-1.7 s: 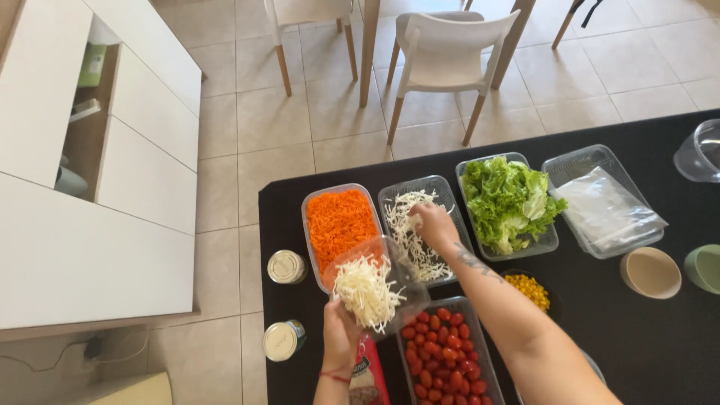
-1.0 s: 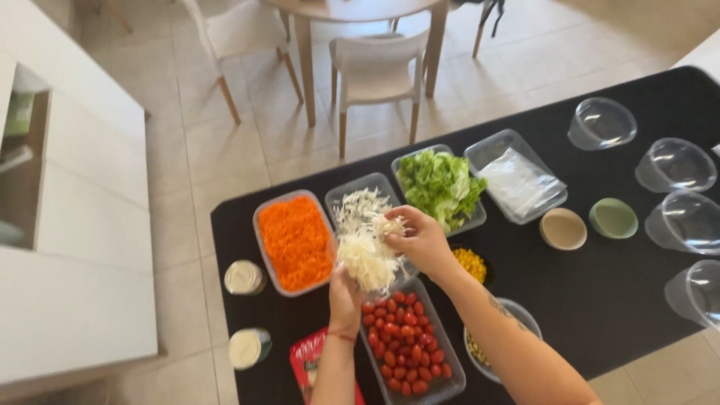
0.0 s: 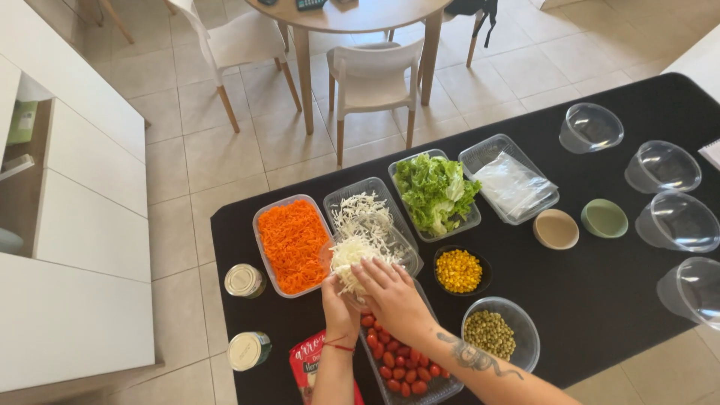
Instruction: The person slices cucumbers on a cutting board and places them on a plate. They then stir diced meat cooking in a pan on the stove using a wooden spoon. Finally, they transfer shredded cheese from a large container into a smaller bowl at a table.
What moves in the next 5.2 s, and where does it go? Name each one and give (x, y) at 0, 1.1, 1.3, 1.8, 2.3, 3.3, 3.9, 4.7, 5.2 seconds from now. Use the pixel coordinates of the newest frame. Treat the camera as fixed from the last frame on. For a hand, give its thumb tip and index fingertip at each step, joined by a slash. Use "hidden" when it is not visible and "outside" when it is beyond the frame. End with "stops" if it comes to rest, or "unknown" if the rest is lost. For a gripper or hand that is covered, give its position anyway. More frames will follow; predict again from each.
small clear container of shredded cheese: (369, 255) (331, 279) (342, 276) (382, 268) (378, 269) (370, 280) (370, 275) (373, 278) (368, 285)
handful of shredded cheese: hidden (368, 244) (385, 224) (355, 260) hidden hidden hidden hidden hidden
left hand: (335, 273)/(350, 263) (295, 297)/(309, 282) (308, 290)/(316, 273) (350, 276)/(344, 256) (343, 277)/(343, 262) (342, 283)/(342, 264) (334, 281)/(338, 264) (340, 289)/(338, 269) (342, 288)/(340, 267)
right hand: (368, 296)/(353, 268) (371, 250)/(364, 242) (381, 232)/(378, 223) (359, 275)/(347, 250) (360, 297)/(353, 258) (372, 293)/(358, 268) (370, 322)/(357, 315) (356, 323)/(375, 265) (362, 288)/(352, 262)

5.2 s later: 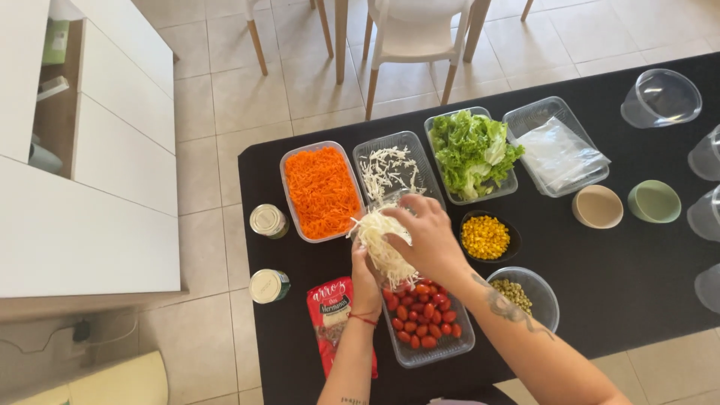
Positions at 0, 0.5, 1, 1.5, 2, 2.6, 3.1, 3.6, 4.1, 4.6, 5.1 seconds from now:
small clear container of shredded cheese: (394, 239) (394, 246) (397, 237) (398, 237) (399, 240) (372, 263) (353, 271) (347, 242) (381, 220) (390, 214) (353, 233)
pinch of shredded cheese: hidden hidden hidden hidden hidden hidden hidden (388, 178) (402, 179) hidden hidden
left hand: (368, 237)/(367, 217) (367, 245)/(364, 225) (367, 241)/(368, 220) (361, 248)/(368, 229) (361, 251)/(371, 234) (334, 271)/(349, 255) (312, 278)/(317, 268) (309, 253)/(320, 237) (346, 221)/(351, 211) (357, 221)/(363, 211) (321, 247)/(332, 236)
right hand: (388, 239)/(382, 212) (378, 223)/(376, 210) (395, 245)/(388, 234) (395, 299)/(389, 285) (420, 280)/(422, 263) (405, 200)/(408, 174) (374, 201)/(373, 176) (387, 177)/(387, 177) (403, 189)/(405, 172) (392, 246)/(382, 227) (416, 194)/(412, 181)

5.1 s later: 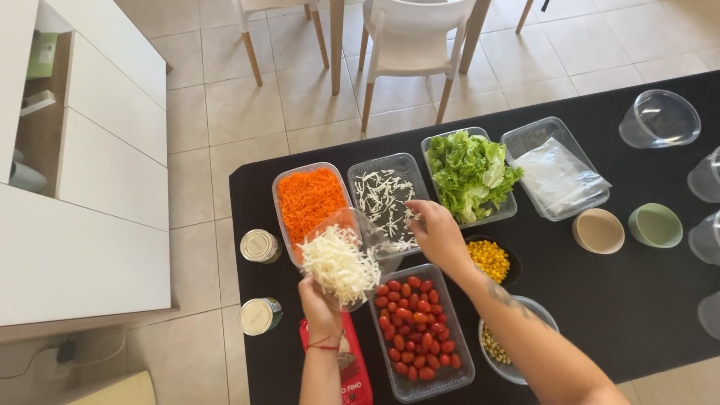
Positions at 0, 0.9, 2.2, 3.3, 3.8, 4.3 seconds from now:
small clear container of shredded cheese: (347, 259) (352, 257) (385, 265) (364, 260) (315, 276) (325, 267)
left hand: (313, 274)/(324, 262) (315, 271)/(327, 254) (355, 259)/(355, 237) (329, 271)/(339, 252) (278, 294)/(290, 270) (290, 284)/(301, 263)
right hand: (412, 221)/(407, 206) (407, 218)/(407, 215) (390, 243)/(367, 235) (395, 267)/(377, 258) (387, 258)/(393, 211) (394, 242)/(389, 240)

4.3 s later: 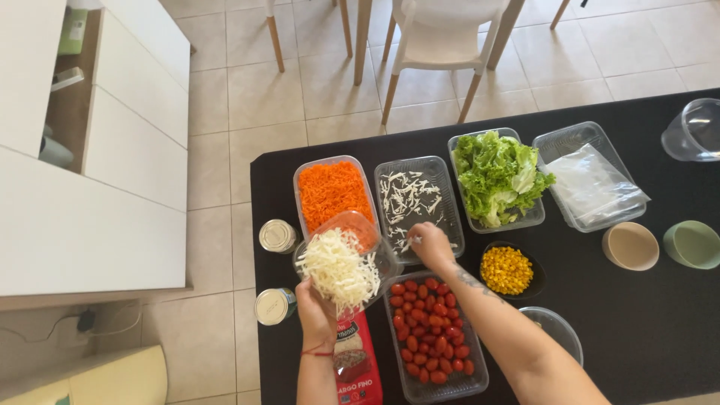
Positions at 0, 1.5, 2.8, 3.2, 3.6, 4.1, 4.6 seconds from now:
small clear container of shredded cheese: (345, 263) (396, 246) (660, 309) (672, 317) (712, 324) outside hidden
left hand: (310, 279)/(321, 257) (358, 248)/(364, 236) (554, 285)/(547, 273) (594, 311)/(561, 287) (614, 323)/(598, 291) (625, 377)/(620, 367) unknown
right hand: (414, 242)/(409, 240) (408, 302)/(388, 284) (667, 309)/(660, 285) (690, 319)/(683, 302) (653, 345)/(652, 318) outside outside

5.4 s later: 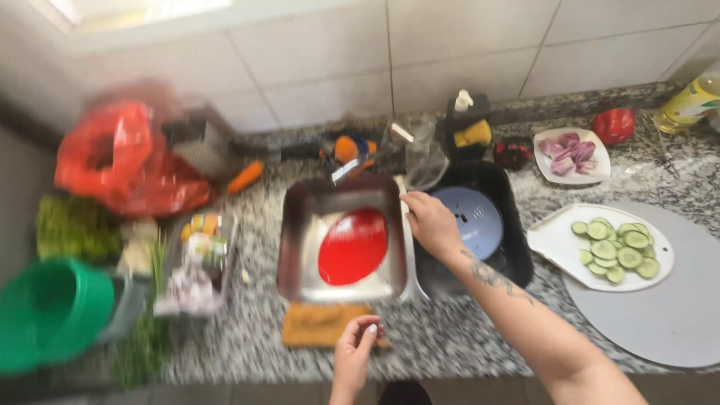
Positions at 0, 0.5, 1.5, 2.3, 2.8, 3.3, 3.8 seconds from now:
chrome faucet handle: (402, 134) (388, 126) (393, 121) (402, 129) stops
orange cloth: (324, 325) (324, 325) (324, 325) (324, 325) (344, 307) (357, 319) (358, 331)
left hand: (373, 328)/(377, 320) (326, 213)/(333, 210) (333, 169)/(346, 173) (351, 206)/(353, 200) (343, 282)/(356, 272) unknown
right hand: (412, 212)/(402, 194) (417, 145)/(398, 116) (352, 190)/(348, 195) (412, 164)/(405, 133) (353, 305)/(350, 304) (362, 336)/(348, 324) (406, 321)/(398, 317)

